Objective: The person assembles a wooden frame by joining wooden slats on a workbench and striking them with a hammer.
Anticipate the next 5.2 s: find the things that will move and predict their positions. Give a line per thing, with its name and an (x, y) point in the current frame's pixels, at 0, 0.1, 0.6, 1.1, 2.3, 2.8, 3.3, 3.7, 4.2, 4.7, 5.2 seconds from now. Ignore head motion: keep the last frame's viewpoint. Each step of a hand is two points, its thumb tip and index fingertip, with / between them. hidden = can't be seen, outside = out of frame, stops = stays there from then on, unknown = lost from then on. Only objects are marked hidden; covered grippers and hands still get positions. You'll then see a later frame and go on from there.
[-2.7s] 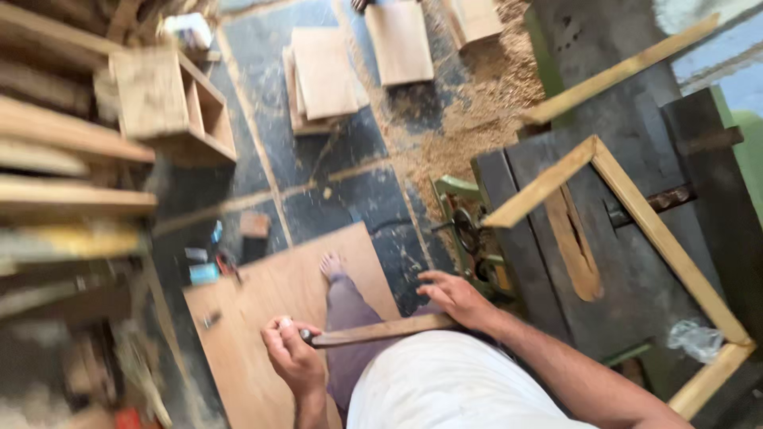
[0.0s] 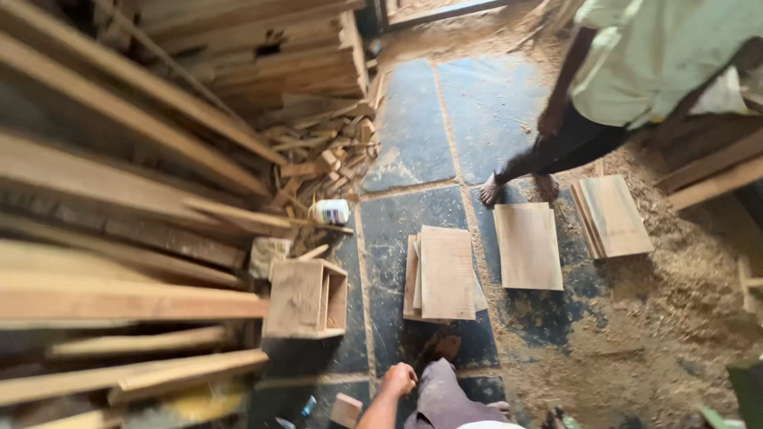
small hammer with dark narrow handle: (558, 419) (555, 426) (513, 402) (495, 399) (291, 212) (305, 232) (317, 253) hidden hidden hidden hidden
ball-peen hammer with broad light wooden handle: (312, 253) (312, 253) (312, 253) (312, 253) (312, 253) (317, 257) (381, 270) (477, 410) outside outside outside
left hand: (424, 378)/(432, 373) (422, 391)/(427, 385) (395, 378)/(396, 377) (393, 408)/(385, 410) (292, 222)/(290, 221) (299, 233)/(295, 230) (301, 234)/(300, 231) (395, 289)/(395, 288) (464, 350)/(466, 347) (537, 414)/(545, 412) outside
right hand: (519, 415)/(526, 406) (520, 415)/(527, 406) (511, 413)/(519, 405) (488, 414)/(497, 408) (321, 295)/(321, 271) (303, 219)/(311, 222) (379, 228)/(376, 214) (486, 360)/(496, 367) outside outside outside

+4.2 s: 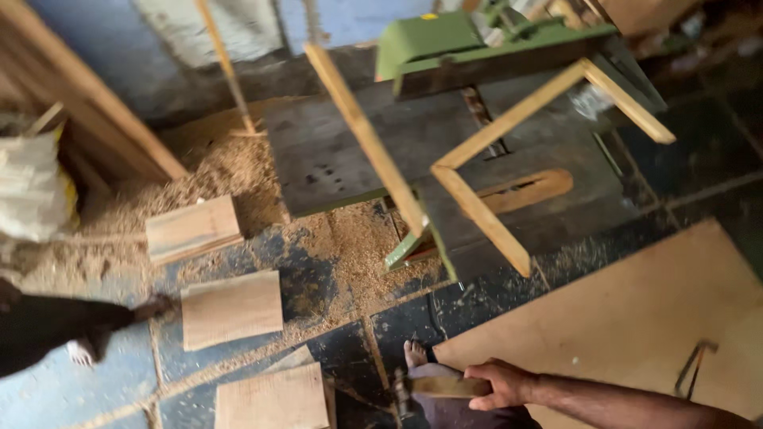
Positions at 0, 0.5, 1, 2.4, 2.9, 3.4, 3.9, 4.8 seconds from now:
ball-peen hammer with broad light wooden handle: (459, 387) (499, 365) (511, 315) (502, 228) (501, 231) (504, 236) (505, 240) (511, 249)
left hand: (360, 375)/(357, 371) (403, 310)/(399, 302) (438, 258)/(432, 257) (427, 226)/(428, 226) (437, 214)/(437, 217) stops
right hand: (474, 407)/(467, 383) (519, 375)/(521, 360) (530, 289)/(532, 285) (504, 175)/(487, 160) (478, 172)/(447, 161) (477, 174)/(448, 167) (480, 180)/(448, 173) (478, 183)/(450, 175)

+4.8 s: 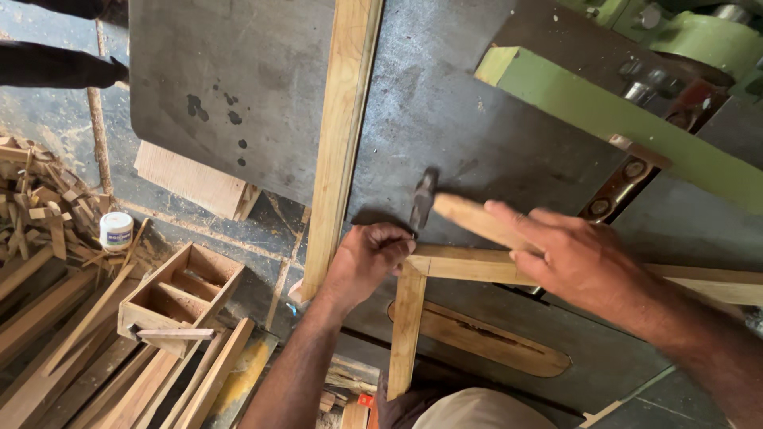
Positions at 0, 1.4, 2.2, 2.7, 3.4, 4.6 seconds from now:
ball-peen hammer with broad light wooden handle: (536, 242) (555, 230) (555, 240) (565, 224) (573, 207) (571, 206)
three-sided mitered wooden frame: (668, 278) (660, 287) (579, 287) (579, 285) (587, 285) (606, 289)
right hand: (514, 256)/(493, 197) (514, 234)/(506, 180) (517, 254)/(493, 199) (523, 238)/(508, 180) (526, 217)/(521, 156) (526, 217)/(508, 168)

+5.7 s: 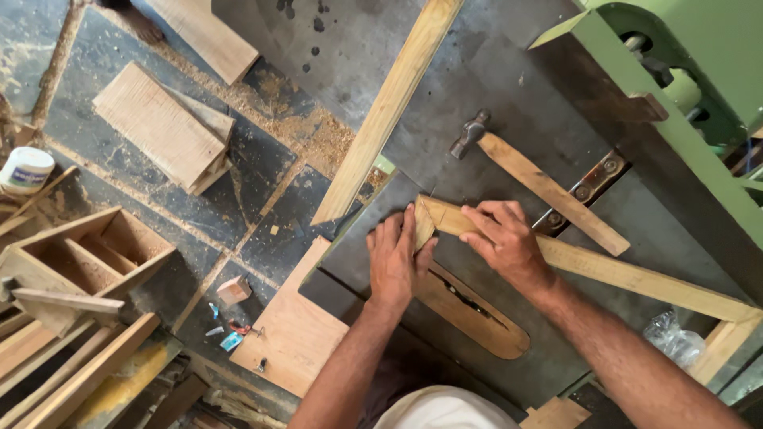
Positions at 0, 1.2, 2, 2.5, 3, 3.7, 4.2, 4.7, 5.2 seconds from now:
ball-peen hammer with broad light wooden handle: (546, 188) (546, 188) (564, 213) (558, 209) (568, 202) (568, 207) (562, 204) (561, 201) (554, 215)
left hand: (433, 243)/(410, 204) (464, 229)/(412, 197) stops
right hand: (463, 239)/(464, 209) (465, 237)/(462, 206) (525, 204)/(522, 174) (509, 213)/(495, 159) (514, 191)/(518, 129) (509, 199)/(510, 168) (515, 203)/(504, 147) (511, 203)/(501, 151) (506, 212)/(499, 161)

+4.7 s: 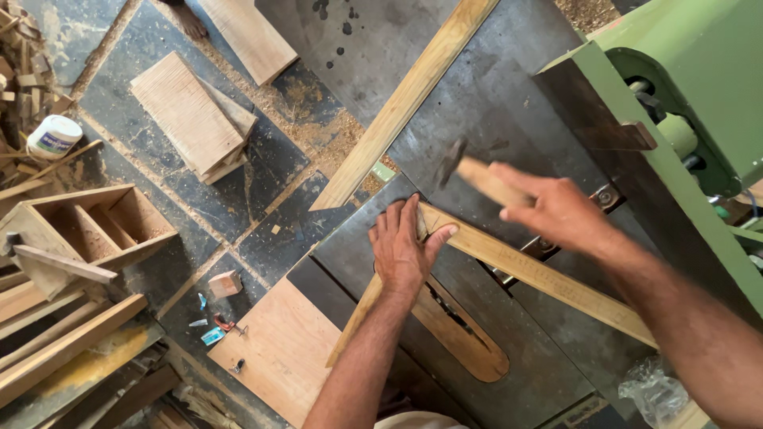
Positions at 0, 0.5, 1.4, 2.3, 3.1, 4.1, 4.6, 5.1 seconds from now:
ball-peen hammer with broad light wooden handle: (548, 220) (539, 232) (544, 237) (536, 250) (537, 263) (541, 241) (528, 260) (533, 250)
three-sided mitered wooden frame: (558, 286) (555, 286) (544, 277) (529, 268) (517, 266) (534, 275) (507, 261) (521, 270)
right hand: (501, 216)/(500, 166) (495, 223)/(496, 175) (531, 235)/(532, 188) (517, 247)/(517, 204) (512, 256)/(512, 217) (526, 239)/(524, 191) (509, 254)/(510, 214) (516, 247)/(511, 202)

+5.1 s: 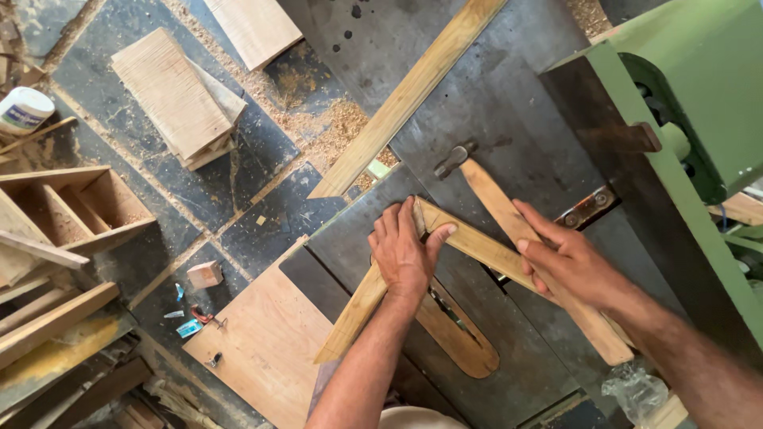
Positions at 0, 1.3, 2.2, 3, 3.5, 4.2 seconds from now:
ball-peen hammer with broad light wooden handle: (536, 250) (524, 259) (531, 262) (541, 254) (542, 262) (531, 270)
three-sided mitered wooden frame: (522, 269) (501, 255) (501, 256) (527, 278) (519, 269) (507, 267)
left hand: (453, 229)/(408, 197) (452, 224)/(410, 198) (452, 226)/(409, 197) (448, 275)/(479, 247) (460, 271)/(483, 241) (447, 271)/(477, 242)
right hand: (520, 247)/(516, 203) (504, 252)/(499, 212) (508, 258)/(499, 215) (521, 245)/(513, 204) (522, 254)/(515, 211) (508, 265)/(497, 224)

